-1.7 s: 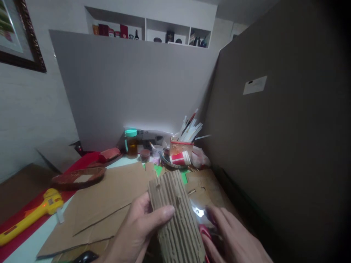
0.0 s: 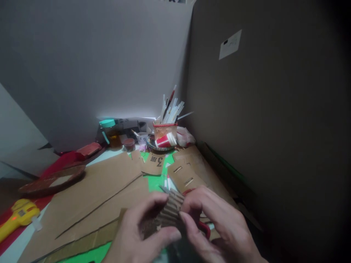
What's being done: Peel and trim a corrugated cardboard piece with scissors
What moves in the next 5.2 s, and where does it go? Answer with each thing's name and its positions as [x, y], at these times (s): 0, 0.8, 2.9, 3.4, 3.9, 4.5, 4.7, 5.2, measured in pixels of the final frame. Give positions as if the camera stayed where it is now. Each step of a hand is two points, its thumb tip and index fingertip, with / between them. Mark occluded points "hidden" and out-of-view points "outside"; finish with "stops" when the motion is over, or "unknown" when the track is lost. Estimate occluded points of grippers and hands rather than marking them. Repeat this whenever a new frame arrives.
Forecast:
corrugated cardboard piece: [169, 214] [167, 209] [117, 220] [124, 220] [141, 220] [160, 237] [162, 243] [167, 229]
red-handled scissors: [200, 224] [200, 224] hidden hidden [185, 198] [181, 211] stops
left hand: [180, 221]/[176, 209] [154, 189]/[154, 207] [123, 160]/[123, 178] [124, 164]/[128, 183] [133, 170]/[135, 194] [158, 194]/[159, 210] [165, 198]/[166, 214] [164, 202]/[165, 213]

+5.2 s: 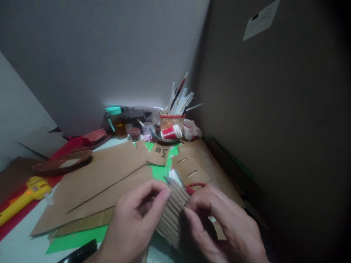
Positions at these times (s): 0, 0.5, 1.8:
corrugated cardboard piece: [173, 218] [171, 220] [182, 220]
left hand: [171, 191]/[170, 203] [170, 187]/[169, 199] [176, 238]/[178, 213]
right hand: [192, 212]/[193, 225] [193, 212]/[181, 202] [191, 191]/[196, 169]

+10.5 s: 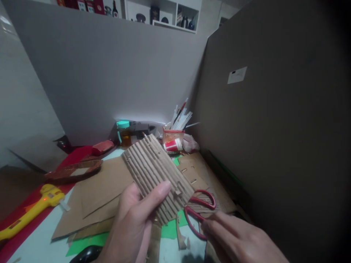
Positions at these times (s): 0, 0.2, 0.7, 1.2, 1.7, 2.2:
corrugated cardboard piece: [157, 178] [161, 181] [157, 177] [164, 185] [169, 193] [164, 182]
left hand: [168, 178]/[161, 164] [170, 187]/[168, 178] [171, 183]/[172, 183] [176, 184]/[177, 185] [180, 190]/[181, 185] [174, 181]/[168, 171]

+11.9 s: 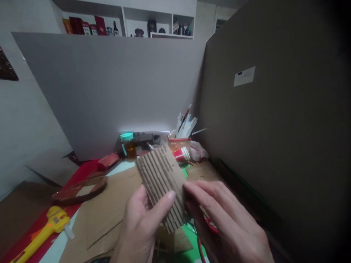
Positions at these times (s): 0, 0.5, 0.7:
left hand: [174, 187]/[172, 179] [182, 190]/[173, 176] [185, 195]/[168, 173]
right hand: [196, 204]/[185, 187] [199, 201]/[192, 194] [201, 204]/[195, 202]

